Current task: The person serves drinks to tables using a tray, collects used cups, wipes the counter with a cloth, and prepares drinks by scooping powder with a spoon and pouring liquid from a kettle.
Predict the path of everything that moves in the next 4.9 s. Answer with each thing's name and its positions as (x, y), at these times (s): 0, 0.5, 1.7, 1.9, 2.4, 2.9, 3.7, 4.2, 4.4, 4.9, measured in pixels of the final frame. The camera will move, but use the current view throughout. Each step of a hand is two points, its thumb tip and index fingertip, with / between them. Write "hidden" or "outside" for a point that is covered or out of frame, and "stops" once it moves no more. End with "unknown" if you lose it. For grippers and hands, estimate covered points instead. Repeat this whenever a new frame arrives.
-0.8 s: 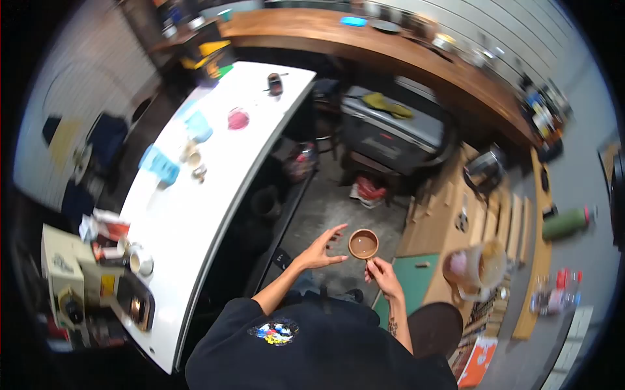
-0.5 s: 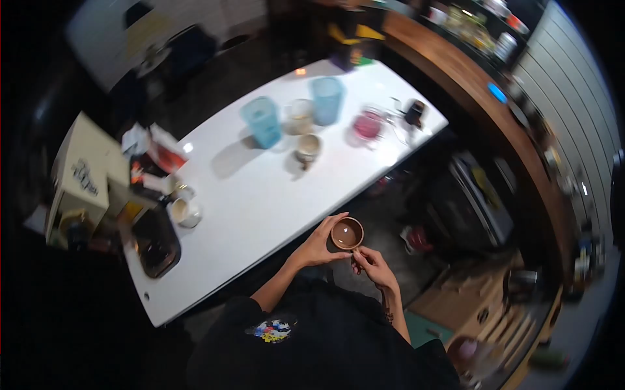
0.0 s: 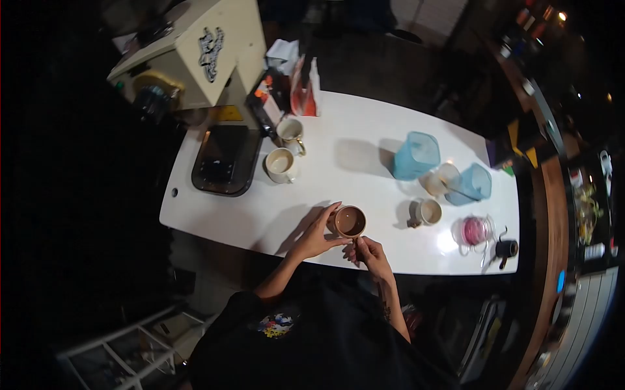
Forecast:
brown ceramic mug: (349, 222) (338, 207) (365, 206) (367, 206) (364, 201) (338, 182) (290, 134) (295, 131) stops
cream ceramic mug: (280, 165) (280, 165) (322, 136) (344, 130) (356, 127) (351, 126) stops
grey-beige mug with dark handle: (290, 134) (290, 134) (342, 123) (367, 123) (383, 124) stops
left hand: (348, 240)/(339, 200) (289, 179)/(267, 160) (343, 137)/(338, 109) (363, 136)/(364, 107) (374, 133)/(371, 114) (335, 98)/(335, 93) (293, 152)/(277, 134) (299, 142)/(289, 125) (334, 157)/(330, 145) (428, 228)/(429, 193)
right hand: (361, 236)/(352, 247) (352, 217)/(345, 228) (376, 217)/(367, 225) (378, 217)/(368, 224) (374, 214)/(366, 223) (347, 193)/(338, 203) (305, 162)/(312, 158) (397, 210)/(393, 214) (427, 220)/(423, 220) (469, 199)/(475, 194)

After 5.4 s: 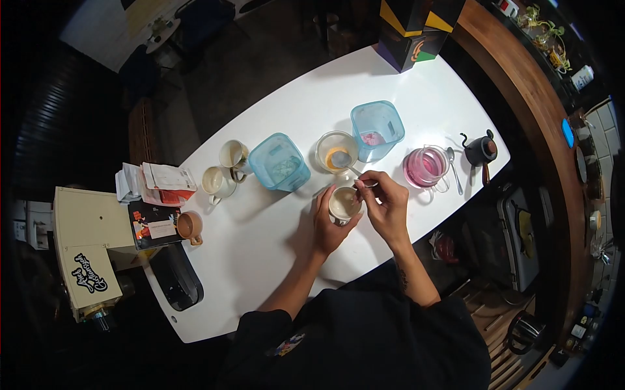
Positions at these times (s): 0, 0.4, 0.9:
right hand: (359, 181)/(360, 176) (344, 175)/(347, 168) (348, 176)/(350, 171)

